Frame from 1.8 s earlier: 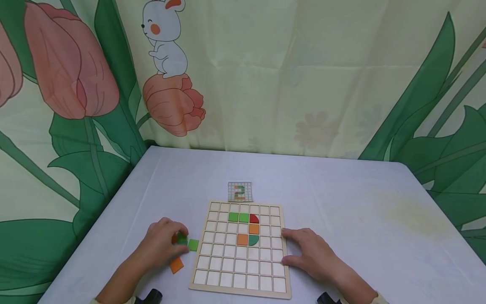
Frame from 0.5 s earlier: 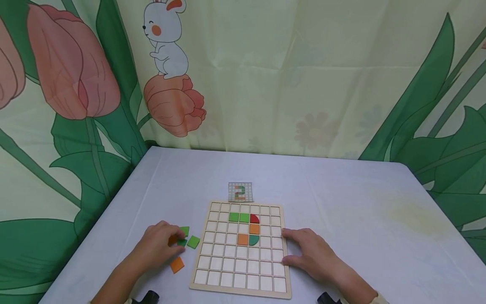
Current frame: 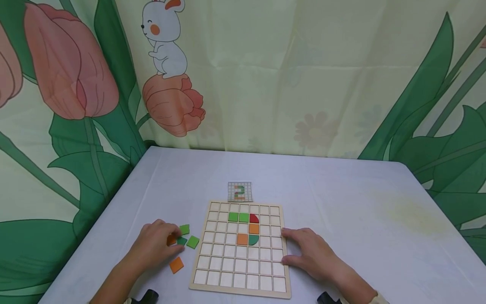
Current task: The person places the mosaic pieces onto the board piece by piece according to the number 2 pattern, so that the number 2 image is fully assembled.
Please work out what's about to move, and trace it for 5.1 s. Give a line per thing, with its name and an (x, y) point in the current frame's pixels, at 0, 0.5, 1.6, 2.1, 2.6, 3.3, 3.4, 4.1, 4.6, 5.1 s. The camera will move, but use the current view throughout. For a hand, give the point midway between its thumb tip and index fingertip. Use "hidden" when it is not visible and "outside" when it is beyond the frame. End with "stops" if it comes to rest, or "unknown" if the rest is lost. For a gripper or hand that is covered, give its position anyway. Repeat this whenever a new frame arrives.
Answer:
teal quarter-circle tile: (181, 241) (184, 241) (185, 238) (183, 236) (194, 233) (219, 231) (221, 231) (228, 233) (230, 236) (232, 237)
left hand: (183, 246) (187, 244) (190, 241) (189, 239) (200, 235) (225, 234) (227, 234) (235, 236) stops

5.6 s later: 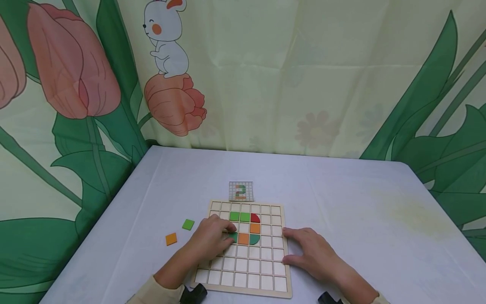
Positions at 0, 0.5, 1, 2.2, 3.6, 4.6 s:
left hand: (238, 238) (238, 241) (236, 236) (201, 233) (197, 242) (206, 239)

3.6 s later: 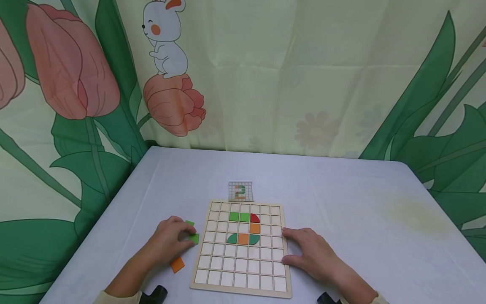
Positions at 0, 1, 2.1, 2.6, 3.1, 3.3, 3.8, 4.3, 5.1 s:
green square tile: (194, 239) (202, 237) (221, 248) (220, 247) (224, 248) (225, 248) (225, 249) (227, 250) (229, 251)
left hand: (197, 242) (206, 239) (225, 249) (225, 249) (229, 250) stops

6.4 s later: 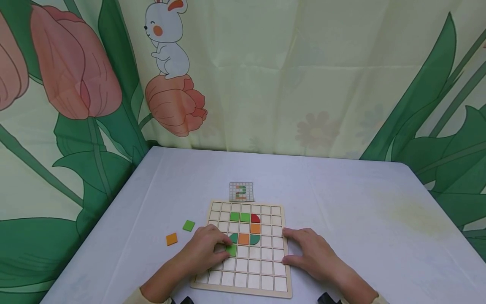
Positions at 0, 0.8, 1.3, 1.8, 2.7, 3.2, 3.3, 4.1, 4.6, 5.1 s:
green square tile: (189, 225) (189, 225) (189, 225) (189, 225) (189, 226) (189, 227) (189, 227) (196, 228) (206, 231) (217, 238)
left hand: (233, 253) (220, 238) (201, 229) (196, 229) (192, 229) (191, 229) (191, 229) (199, 230) (210, 233) (220, 240)

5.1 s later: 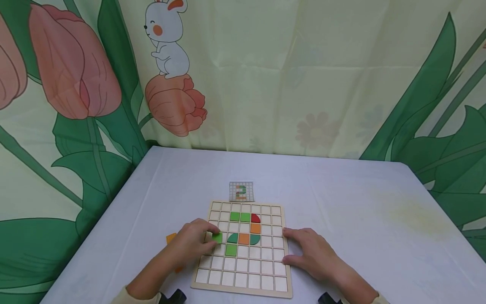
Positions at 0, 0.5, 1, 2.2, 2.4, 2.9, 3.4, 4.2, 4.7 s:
green square tile: (217, 238) (223, 243) (227, 250) (228, 258) (228, 259) (230, 262) stops
left hand: (221, 240) (227, 246) (232, 252) (233, 260) (233, 260) (235, 264) (234, 265) (233, 266) (229, 260)

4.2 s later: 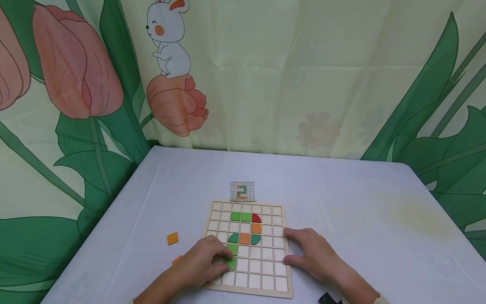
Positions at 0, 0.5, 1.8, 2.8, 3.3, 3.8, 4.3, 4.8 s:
orange square tile: (177, 261) (177, 261) (177, 261) (180, 261) (180, 261) (183, 256) (190, 249) (193, 244)
left hand: (233, 265) (230, 260) (195, 247) (187, 258) (186, 260) (187, 258) (193, 252) (195, 248)

